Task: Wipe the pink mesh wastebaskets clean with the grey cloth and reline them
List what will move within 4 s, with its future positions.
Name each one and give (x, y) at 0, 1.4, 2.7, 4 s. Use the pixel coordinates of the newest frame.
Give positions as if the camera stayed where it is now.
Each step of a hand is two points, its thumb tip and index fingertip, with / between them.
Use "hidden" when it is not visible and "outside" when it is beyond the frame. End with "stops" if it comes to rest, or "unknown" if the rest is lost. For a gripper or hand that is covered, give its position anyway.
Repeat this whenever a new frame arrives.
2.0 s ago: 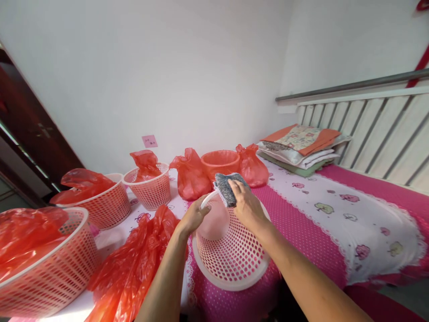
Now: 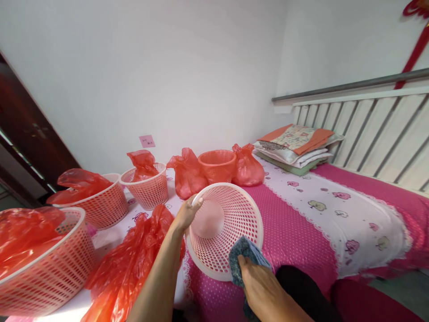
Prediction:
grey cloth: (247, 262) (228, 251) (214, 245) (213, 254)
left hand: (205, 198)/(207, 195) (208, 199)/(210, 196) (208, 196)/(215, 198) (210, 196)/(216, 197)
right hand: (255, 278)/(235, 260) (237, 235)/(223, 235) (205, 241)/(202, 234) (208, 238)/(205, 239)

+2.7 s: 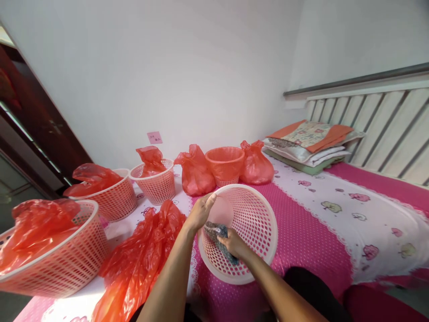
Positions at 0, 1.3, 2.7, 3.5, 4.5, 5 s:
grey cloth: (221, 241) (221, 251) (240, 235) (228, 221) (228, 251) (232, 256)
right hand: (213, 237)/(209, 230) (216, 235)/(213, 236) (243, 218)/(234, 222) (225, 228)/(223, 216) (221, 246)/(219, 244) (224, 240)/(223, 247)

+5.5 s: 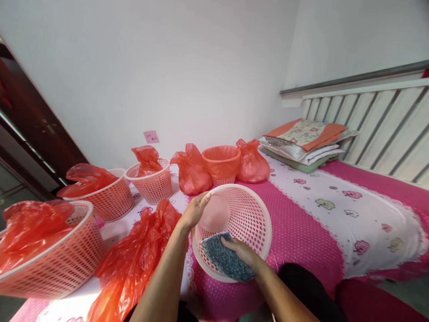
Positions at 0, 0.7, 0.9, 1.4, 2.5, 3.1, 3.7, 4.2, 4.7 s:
pink mesh wastebasket: (231, 232) (232, 231) (230, 229) (229, 229) (231, 218) (235, 225) (238, 229) stops
grey cloth: (226, 257) (225, 260) (231, 256) hidden (258, 234) (241, 230) (216, 229) (218, 235) (220, 241)
left hand: (213, 193)/(219, 193) (211, 193)/(218, 194) (209, 193)/(216, 195) (209, 192)/(216, 194) (204, 191)/(208, 187) (211, 194)/(216, 189) (217, 197)/(222, 192) stops
right hand: (220, 238)/(216, 245) (222, 238)/(215, 246) (233, 229)/(226, 237) unknown

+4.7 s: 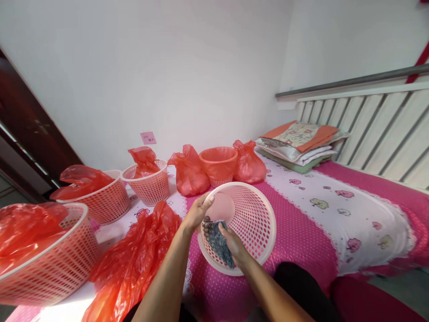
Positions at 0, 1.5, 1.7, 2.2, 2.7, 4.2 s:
grey cloth: (218, 241) (222, 249) (223, 252) (240, 224) (215, 229) (227, 255)
right hand: (217, 223)/(211, 228) (221, 225)/(209, 232) (222, 227)/(210, 237) (239, 216)/(237, 212) (210, 228)/(209, 223) (217, 238)/(215, 245)

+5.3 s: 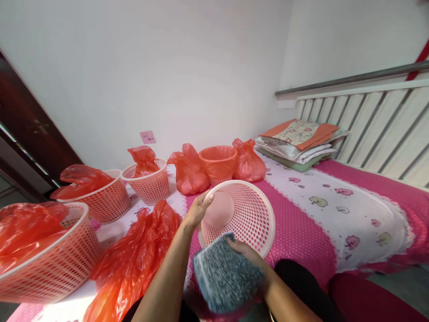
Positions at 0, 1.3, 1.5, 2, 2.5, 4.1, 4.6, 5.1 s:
pink mesh wastebasket: (236, 224) (235, 216) (234, 215) (234, 217) (240, 223) stops
grey cloth: (226, 273) (261, 224) (259, 224) (267, 213) hidden (223, 242) stops
left hand: (215, 194)/(220, 190) (209, 208)/(210, 198) (202, 201)/(208, 195) (209, 194)/(211, 192) (212, 191)/(219, 193) stops
right hand: (226, 239)/(219, 247) (265, 209)/(265, 221) (263, 210)/(264, 220) (270, 203)/(270, 213) unknown

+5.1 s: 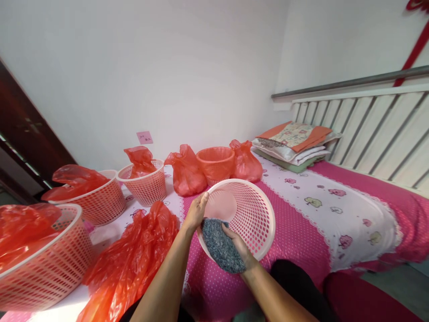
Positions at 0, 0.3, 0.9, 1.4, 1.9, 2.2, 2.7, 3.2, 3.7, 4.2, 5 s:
pink mesh wastebasket: (236, 224) (236, 223) (234, 224) (238, 215) (235, 215) (239, 219) (244, 226) stops
grey cloth: (222, 245) (227, 264) (263, 225) (265, 226) (268, 221) (250, 222) (221, 226) (222, 229) (224, 238) (226, 242) (228, 244)
left hand: (208, 193)/(215, 196) (208, 192)/(214, 193) (209, 191)/(215, 192) (210, 211)/(214, 196) (206, 201)/(208, 193) (211, 202)/(213, 193) (220, 199)/(224, 194) (217, 195)/(223, 194) (213, 195)/(220, 195) stops
right hand: (220, 223)/(211, 230) (224, 243)/(218, 248) (266, 209)/(265, 215) (271, 211)/(271, 220) (275, 208)/(274, 212) (253, 208)/(251, 215) (216, 211)/(215, 212) (219, 216)/(216, 216) (222, 221)/(218, 226) (224, 223)/(217, 227) (227, 224)/(218, 227)

